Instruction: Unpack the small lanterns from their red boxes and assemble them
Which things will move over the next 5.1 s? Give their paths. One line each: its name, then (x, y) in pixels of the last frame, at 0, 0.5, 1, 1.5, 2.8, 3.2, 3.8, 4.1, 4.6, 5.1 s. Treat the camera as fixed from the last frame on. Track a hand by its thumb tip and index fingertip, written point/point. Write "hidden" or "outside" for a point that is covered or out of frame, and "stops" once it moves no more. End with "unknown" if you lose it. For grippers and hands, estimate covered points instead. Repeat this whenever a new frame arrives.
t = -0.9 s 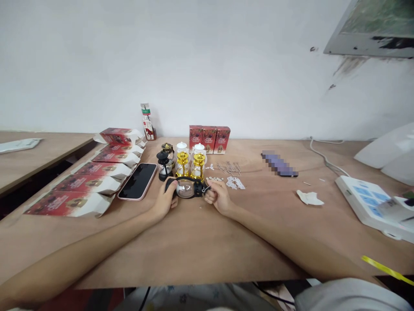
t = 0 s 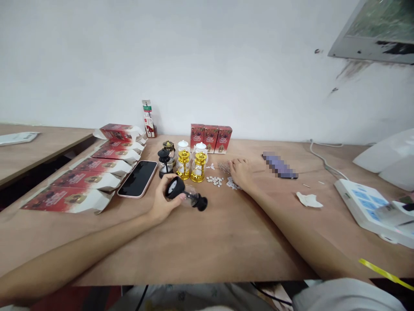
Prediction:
small white battery cover: (172, 187) (182, 196) (191, 198) hidden (192, 195) stops
left hand: (187, 192)/(178, 180) (186, 195)/(183, 185) (186, 195)/(193, 187) (189, 196)/(193, 187) (190, 201)/(192, 186) stops
right hand: (230, 162)/(229, 167) (224, 169)/(224, 174) (200, 196)/(199, 197) (191, 201)/(192, 204) (199, 196)/(197, 198) (198, 193)/(199, 196) (198, 191)/(198, 193) (202, 186)/(200, 189) (215, 165)/(212, 162) (197, 195)/(195, 197)

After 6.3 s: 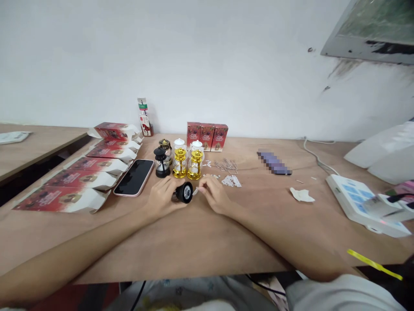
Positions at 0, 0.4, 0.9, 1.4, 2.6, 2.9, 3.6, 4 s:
small white battery cover: (196, 190) (224, 175) hidden hidden hidden hidden hidden hidden
silver button batteries: (187, 193) (186, 193) (187, 195) (188, 200) (189, 198) (188, 197) (198, 201) (197, 205)
left hand: (186, 198)/(186, 184) (187, 200)/(186, 183) (188, 201)/(186, 184) (190, 204)/(188, 189) (190, 203)/(188, 189) (190, 202)/(188, 188) (186, 195)/(189, 183) (184, 192)/(195, 190)
right hand: (200, 186)/(200, 191) (219, 176)/(224, 179) (214, 178)/(211, 181) (189, 200)/(191, 202) (192, 200)/(190, 201) (192, 199)/(189, 199) (194, 195)/(193, 194) (194, 195)/(190, 195)

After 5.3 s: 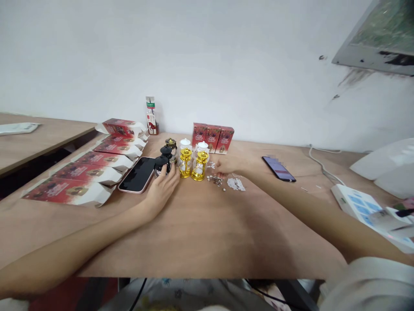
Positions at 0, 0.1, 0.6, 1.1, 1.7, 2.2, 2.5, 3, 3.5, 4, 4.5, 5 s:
red lantern box: (200, 134) (200, 134) (200, 134) (200, 134) (200, 134) (200, 134) (200, 134) (200, 134) (200, 134) (198, 135) (248, 109) (194, 188)
left hand: (168, 183)/(181, 176) (167, 185)/(183, 176) (184, 202)/(192, 202) (194, 208)/(203, 199) (194, 209)/(201, 200) (194, 209)/(202, 200) (195, 209)/(202, 200) (194, 210)/(202, 201) (194, 211)/(202, 201) (194, 213)/(202, 201) (194, 200)/(196, 192) (185, 192)/(185, 180)
right hand: (213, 175)/(218, 178) (217, 177)/(217, 178) (217, 178)/(215, 180) (212, 198)/(215, 185) (222, 186)/(225, 176) (207, 181)/(208, 175) (207, 177)/(206, 178) (207, 173)/(208, 178) (205, 132)/(201, 120) (198, 134)/(200, 124) (275, 121)/(284, 94) (219, 187)/(212, 175)

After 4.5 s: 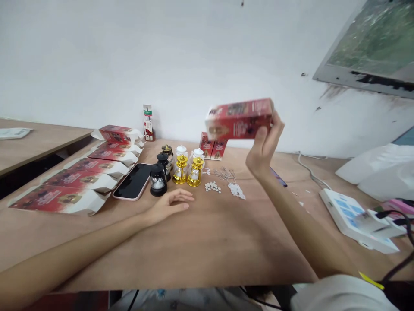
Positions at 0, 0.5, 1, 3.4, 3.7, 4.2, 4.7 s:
red lantern box: (239, 120) (190, 193) (191, 194) (196, 96) (218, 109) (219, 127) (219, 107)
left hand: (190, 206)/(192, 198) (181, 198)/(181, 186) (182, 197)/(181, 187) (200, 135)/(180, 82) (212, 150)/(206, 109) (210, 150)/(204, 135) (192, 135)/(192, 134)
right hand: (264, 130)/(271, 107) (214, 193)/(208, 181) (216, 190)/(207, 184) (184, 171)/(186, 160) (225, 103)/(201, 107) (223, 115)/(211, 120) (226, 109)/(212, 112)

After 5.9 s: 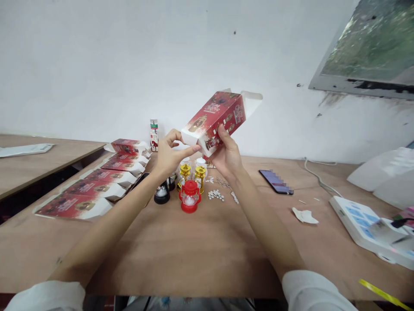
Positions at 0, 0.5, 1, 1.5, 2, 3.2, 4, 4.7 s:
red lantern box: (215, 121) (215, 133) (219, 129) (212, 139) (209, 139) (142, 130) (129, 146) (132, 144)
left hand: (200, 144)/(186, 147) (202, 154)/(204, 140) (204, 162)/(208, 147) (198, 169)/(208, 155) (201, 181)/(222, 167) (141, 144)/(132, 122) (123, 160)/(125, 143) (129, 157)/(133, 145)
right hand: (219, 123)/(210, 121) (221, 130)/(221, 133) (224, 127)/(223, 128) (219, 132)/(214, 134) (215, 135)/(210, 136) (208, 135)/(199, 141) (197, 154)/(196, 148) (195, 159)/(194, 151)

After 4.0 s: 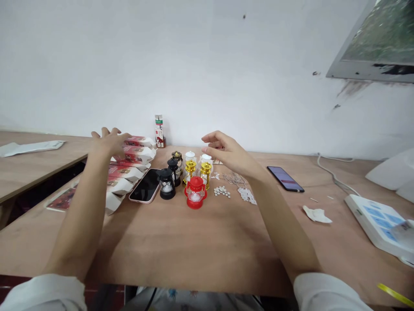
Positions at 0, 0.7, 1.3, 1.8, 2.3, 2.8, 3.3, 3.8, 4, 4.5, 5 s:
red lantern: (196, 193) (196, 193) (195, 193) (189, 194) (190, 194) (196, 195) (202, 208) (195, 197) (190, 197) (188, 194) (188, 194)
thin wire lantern handle: hidden hidden hidden hidden hidden (205, 193) (216, 193) (237, 174) (238, 174) hidden hidden
left hand: (129, 156)/(131, 138) (134, 152)/(139, 140) (153, 136)/(157, 141) unknown
right hand: (203, 149)/(202, 142) (201, 154)/(200, 146) (196, 193)/(189, 184) (192, 193)/(185, 190) (191, 204)/(189, 190) (209, 204)/(207, 205) (222, 186)/(218, 194) (238, 169)/(233, 173) (240, 168)/(238, 172) (284, 181)/(282, 186) (289, 201)/(297, 203)

